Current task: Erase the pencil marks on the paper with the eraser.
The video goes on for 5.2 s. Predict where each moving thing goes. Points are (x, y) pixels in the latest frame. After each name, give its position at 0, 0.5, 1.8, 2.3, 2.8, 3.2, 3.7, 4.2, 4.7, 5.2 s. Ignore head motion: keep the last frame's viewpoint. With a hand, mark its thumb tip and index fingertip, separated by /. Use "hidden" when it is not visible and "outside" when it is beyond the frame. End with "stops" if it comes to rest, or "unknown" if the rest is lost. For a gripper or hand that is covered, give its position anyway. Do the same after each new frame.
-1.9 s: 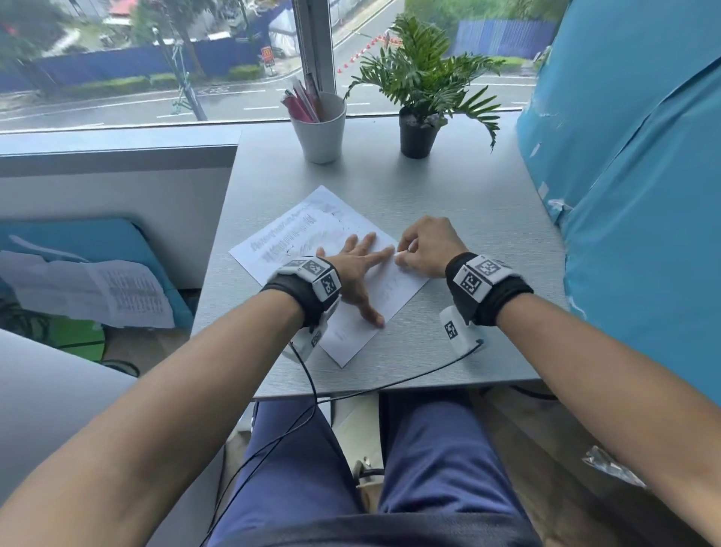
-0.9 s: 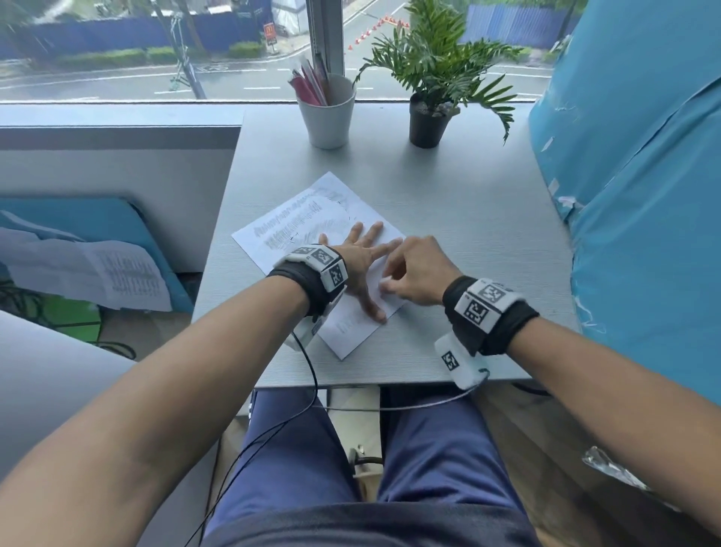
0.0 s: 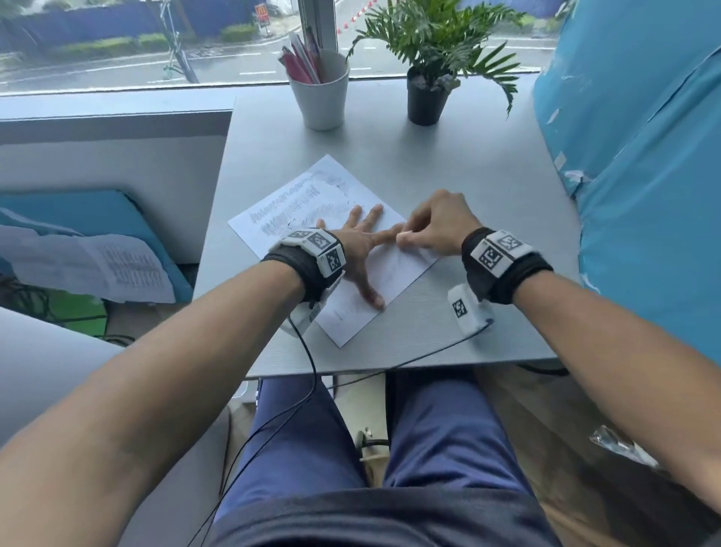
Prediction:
white paper sheet with pencil marks: (332, 244) (332, 245) (332, 245) (332, 246) (333, 246) (333, 248) (331, 248) (323, 257) stops
small white eraser: (400, 238) (388, 270) (398, 258) (405, 247) (397, 273) (418, 245) (418, 245) (413, 240) (396, 241) (373, 280)
left hand: (380, 313)/(402, 227) (378, 316)/(400, 228) (369, 320)/(405, 234) (369, 318)/(405, 233) (371, 317)/(406, 230) (373, 319)/(407, 231) (380, 314)/(389, 228) (378, 301)/(386, 233) (367, 321)/(386, 227) (366, 331)/(385, 229)
right hand: (398, 240)/(404, 238) (390, 275)/(392, 271) (398, 262)/(400, 259) (403, 251)/(408, 248) (399, 276)/(403, 272) (414, 249)/(420, 246) (418, 248)/(423, 246) (412, 245)/(417, 240) (391, 246)/(396, 244) (373, 283)/(379, 281)

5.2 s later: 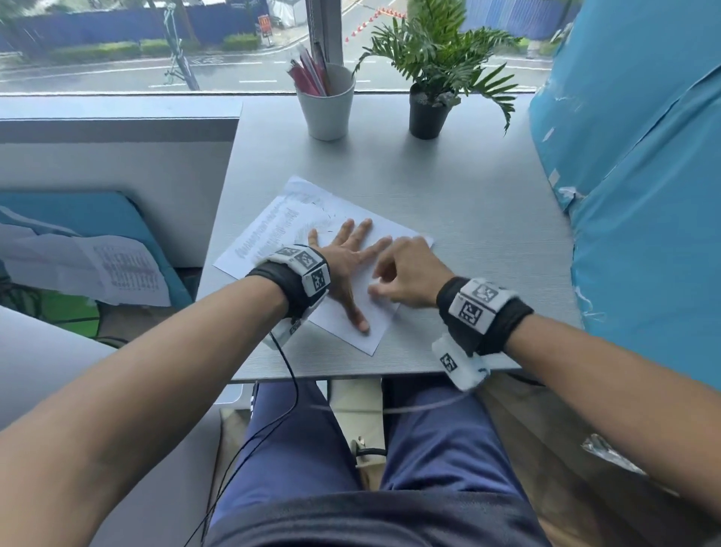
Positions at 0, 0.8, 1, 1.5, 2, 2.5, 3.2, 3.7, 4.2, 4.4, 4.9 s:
small white eraser: (374, 285) (362, 307) (392, 255) (371, 298) (388, 259) (390, 266) (387, 273) (378, 303) (396, 257) (383, 299) (398, 256)
right hand: (374, 288)/(380, 286) (365, 311)/(369, 308) (391, 256)/(396, 253) (374, 302)/(377, 300) (389, 264)/(393, 262) (390, 272)/(394, 269) (386, 278)/(388, 275) (380, 311)/(385, 308) (396, 261)/(400, 258) (388, 305)/(388, 304) (399, 260)/(404, 258)

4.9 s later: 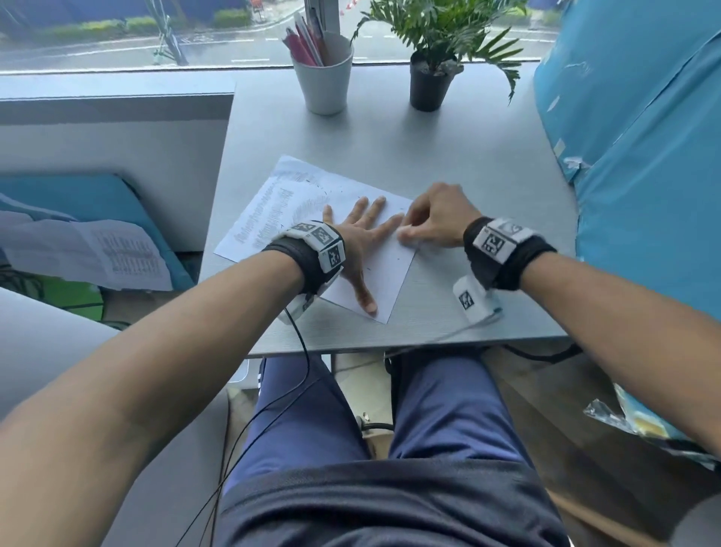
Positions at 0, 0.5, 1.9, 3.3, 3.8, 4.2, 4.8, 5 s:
small white eraser: (401, 231) (406, 223) (387, 225) (361, 251) (368, 255) (359, 281) (368, 274) (365, 280)
left hand: (371, 318)/(398, 213) (381, 308)/(389, 213) (362, 300)/(377, 223) (364, 309)/(379, 220) stops
right hand: (402, 234)/(407, 233) (405, 227)/(407, 222) (384, 227)/(385, 221) (361, 257)/(363, 256) (369, 259)/(368, 256) (360, 280)/(362, 277) (369, 274)/(370, 273) (367, 278)/(368, 277)

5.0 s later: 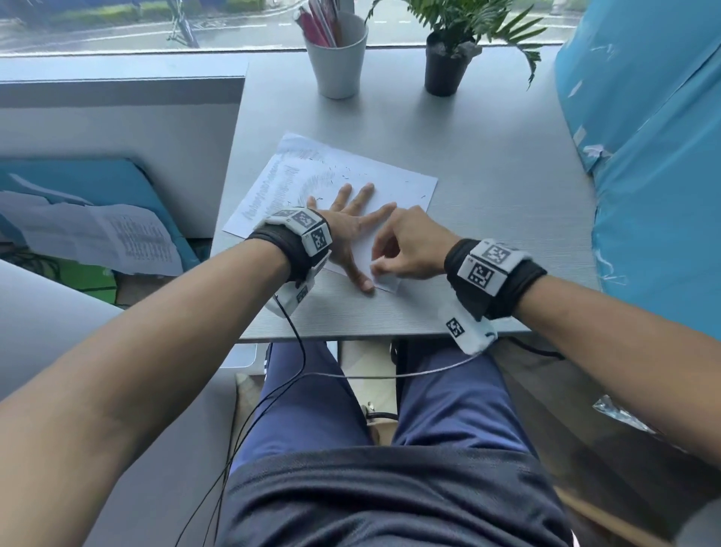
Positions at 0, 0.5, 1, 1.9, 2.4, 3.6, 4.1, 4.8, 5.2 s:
small white eraser: (374, 266) (382, 255) (391, 226) (392, 228) (389, 266) (407, 209) (412, 226) (432, 181) (432, 178)
left hand: (372, 299)/(390, 206) (372, 297)/(389, 203) (378, 290)/(388, 202) (373, 287)/(390, 202) (371, 288)/(391, 203) (409, 317)/(427, 270) (370, 228)/(360, 182) (403, 216)/(404, 168) (403, 238)/(426, 204)
right hand: (376, 264)/(377, 263) (382, 257)/(383, 254) (388, 230)/(393, 227) (390, 230)/(394, 230) (390, 268)/(393, 267) (404, 211)/(406, 206) (410, 224)/(412, 218) (432, 184)/(437, 185) (432, 172)/(441, 178)

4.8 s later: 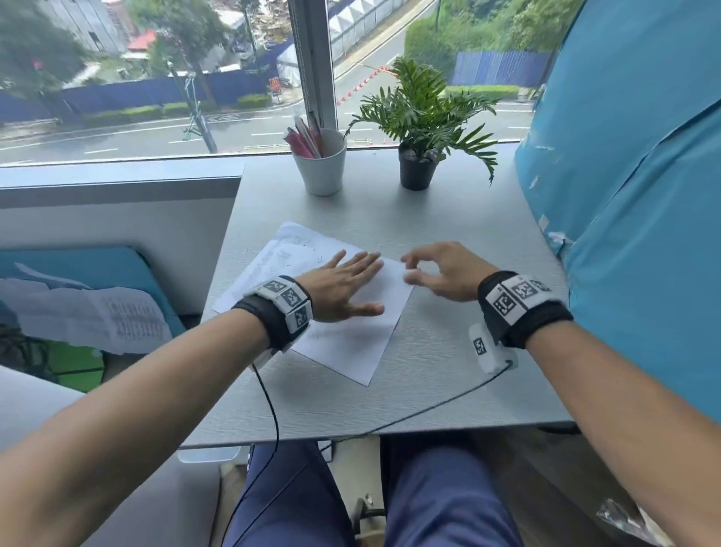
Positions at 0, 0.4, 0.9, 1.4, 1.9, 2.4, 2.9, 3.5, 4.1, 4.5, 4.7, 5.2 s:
white paper sheet with pencil marks: (317, 299) (316, 291) (317, 291) (332, 303) (329, 301) (332, 303) stops
small white eraser: (407, 274) (406, 271) (406, 267) (371, 297) (357, 300) (358, 303) (353, 320) (369, 300) (364, 308) (359, 333) (356, 339) (366, 324)
left hand: (382, 308)/(381, 260) (383, 328)/(404, 293) (339, 335)/(351, 278) (345, 350)/(363, 287) (359, 363)/(361, 282) (362, 370)/(361, 281) (365, 373)/(363, 282) stops
right hand: (406, 277)/(412, 277) (406, 265)/(416, 270) (405, 269)/(414, 270) (372, 301)/(372, 297) (357, 306)/(359, 304) (357, 308)/(358, 304) (354, 323)/(358, 321) (367, 304)/(372, 300) (364, 316)/(366, 312) (362, 334)/(363, 329) (360, 341)/(360, 335) (366, 325)/(367, 321)

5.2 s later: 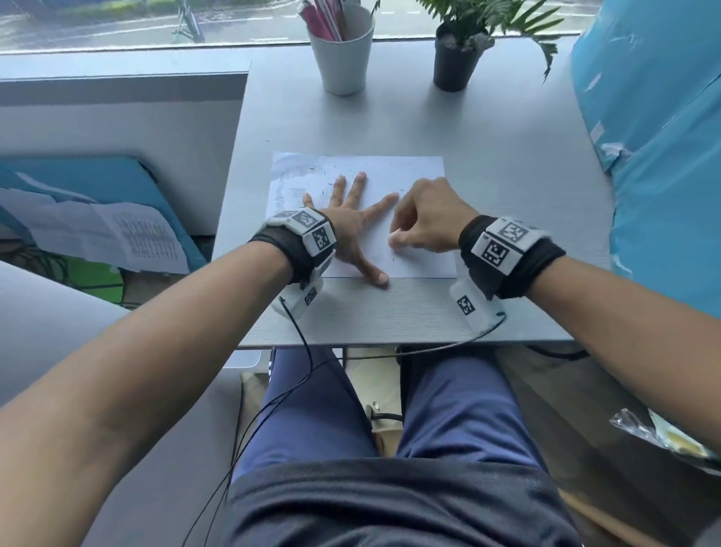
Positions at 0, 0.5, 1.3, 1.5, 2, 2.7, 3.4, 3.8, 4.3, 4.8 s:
small white eraser: (393, 237) (410, 205) (406, 210) (401, 222) (391, 238) (384, 247) (387, 232) (392, 228) (398, 201) (399, 231)
left hand: (390, 290)/(394, 194) (385, 270)/(391, 193) (384, 277)/(397, 196) (385, 276)/(399, 194) (386, 278)/(399, 194) (384, 281)/(399, 194) stops
right hand: (393, 238)/(394, 234) (412, 209)/(411, 205) (405, 213)/(409, 210) (400, 225)/(405, 222) (392, 242)/(394, 239) (388, 244)/(387, 240) (388, 236)/(387, 233) (390, 235)/(394, 231) (396, 206)/(399, 203) (399, 233)/(401, 229)

